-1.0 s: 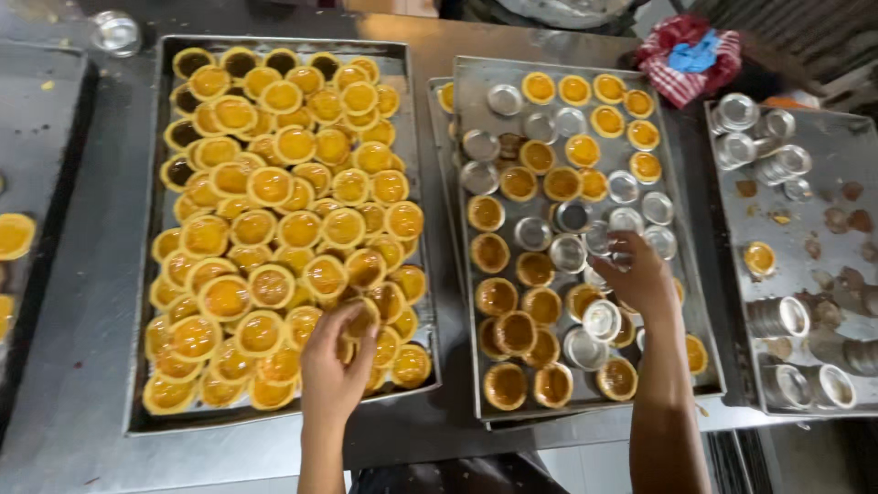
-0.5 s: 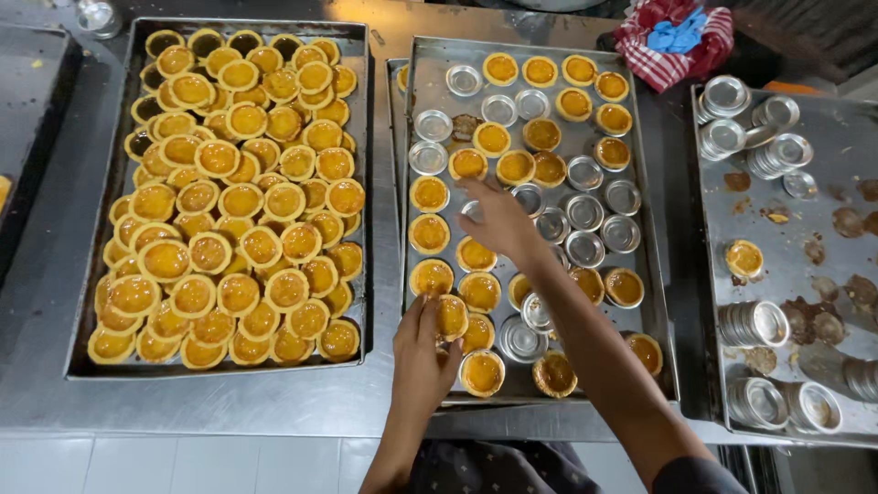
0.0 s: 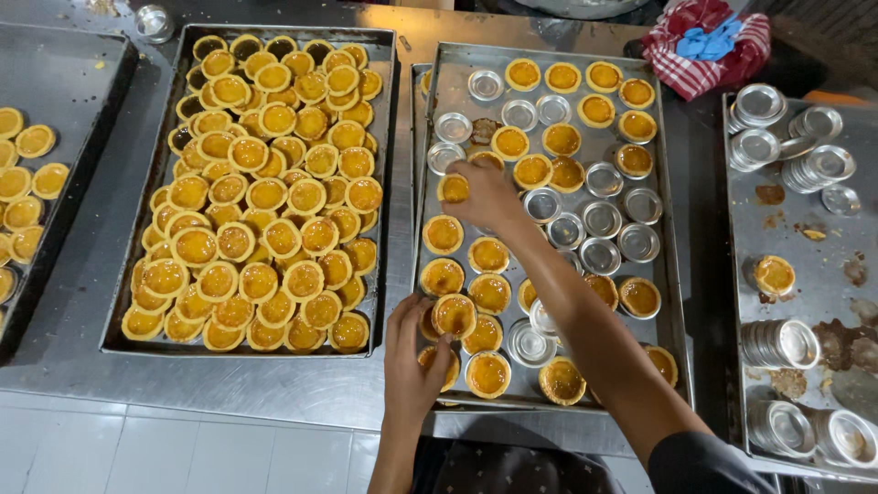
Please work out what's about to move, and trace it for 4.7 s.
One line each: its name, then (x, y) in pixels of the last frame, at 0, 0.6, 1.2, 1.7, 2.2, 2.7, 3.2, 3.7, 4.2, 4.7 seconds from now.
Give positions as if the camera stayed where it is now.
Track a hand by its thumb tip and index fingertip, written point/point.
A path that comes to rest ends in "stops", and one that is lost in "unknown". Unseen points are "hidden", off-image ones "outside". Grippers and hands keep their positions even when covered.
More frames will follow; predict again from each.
glazed egg tart: (454, 188) (539, 338) (612, 346) (586, 375) (565, 370) (567, 365) (559, 375) (559, 370) hidden hidden
round metal tart tin: hidden (522, 344) (544, 331) (489, 207) stops
glazed egg tart: (488, 375) (488, 375) (488, 375) (488, 375) (493, 375) (496, 371) (509, 374) (533, 367) (560, 359) (565, 358)
left hand: (443, 334)/(427, 300) (541, 379)/(534, 317) (569, 364)/(568, 304) (519, 288)/(511, 259) (518, 393)/(492, 342) (511, 386)/(497, 347) (509, 391)/(504, 340) (516, 385)/(522, 336) (575, 399)/(565, 335) (576, 394)/(566, 329)
right hand: (444, 211)/(446, 176) (535, 351)/(531, 319) (588, 356)/(603, 324) (563, 392)/(566, 350) (555, 395)/(564, 343) (558, 383)/(567, 334) (551, 392)/(554, 347) (543, 391)/(549, 340) (556, 380)/(548, 338) (558, 378)/(550, 337)

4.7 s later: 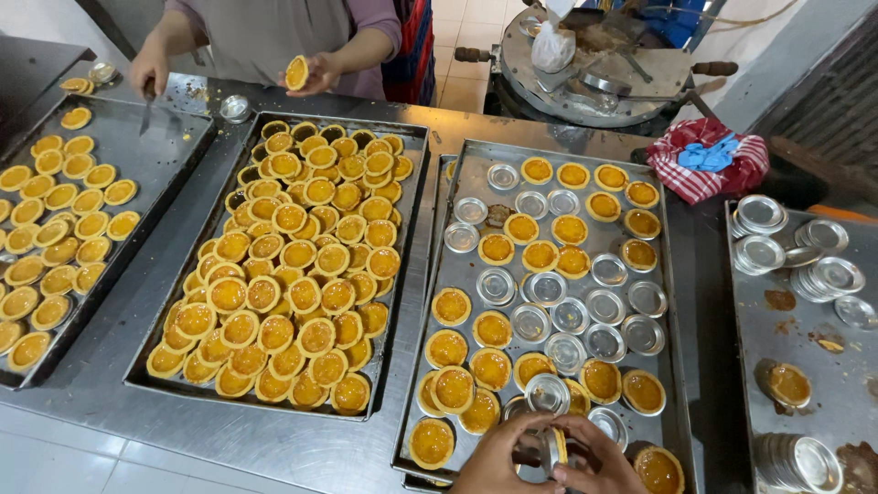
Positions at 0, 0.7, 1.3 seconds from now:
glazed egg tart: (560, 447) (594, 423) (499, 460)
round metal tart tin: (547, 450) (547, 457) (560, 463)
left hand: (564, 486)/(560, 415) (537, 448)/(542, 406) (434, 450)/(437, 431)
right hand: (553, 470)/(549, 424) (596, 424)/(587, 397) (579, 217)/(581, 201)

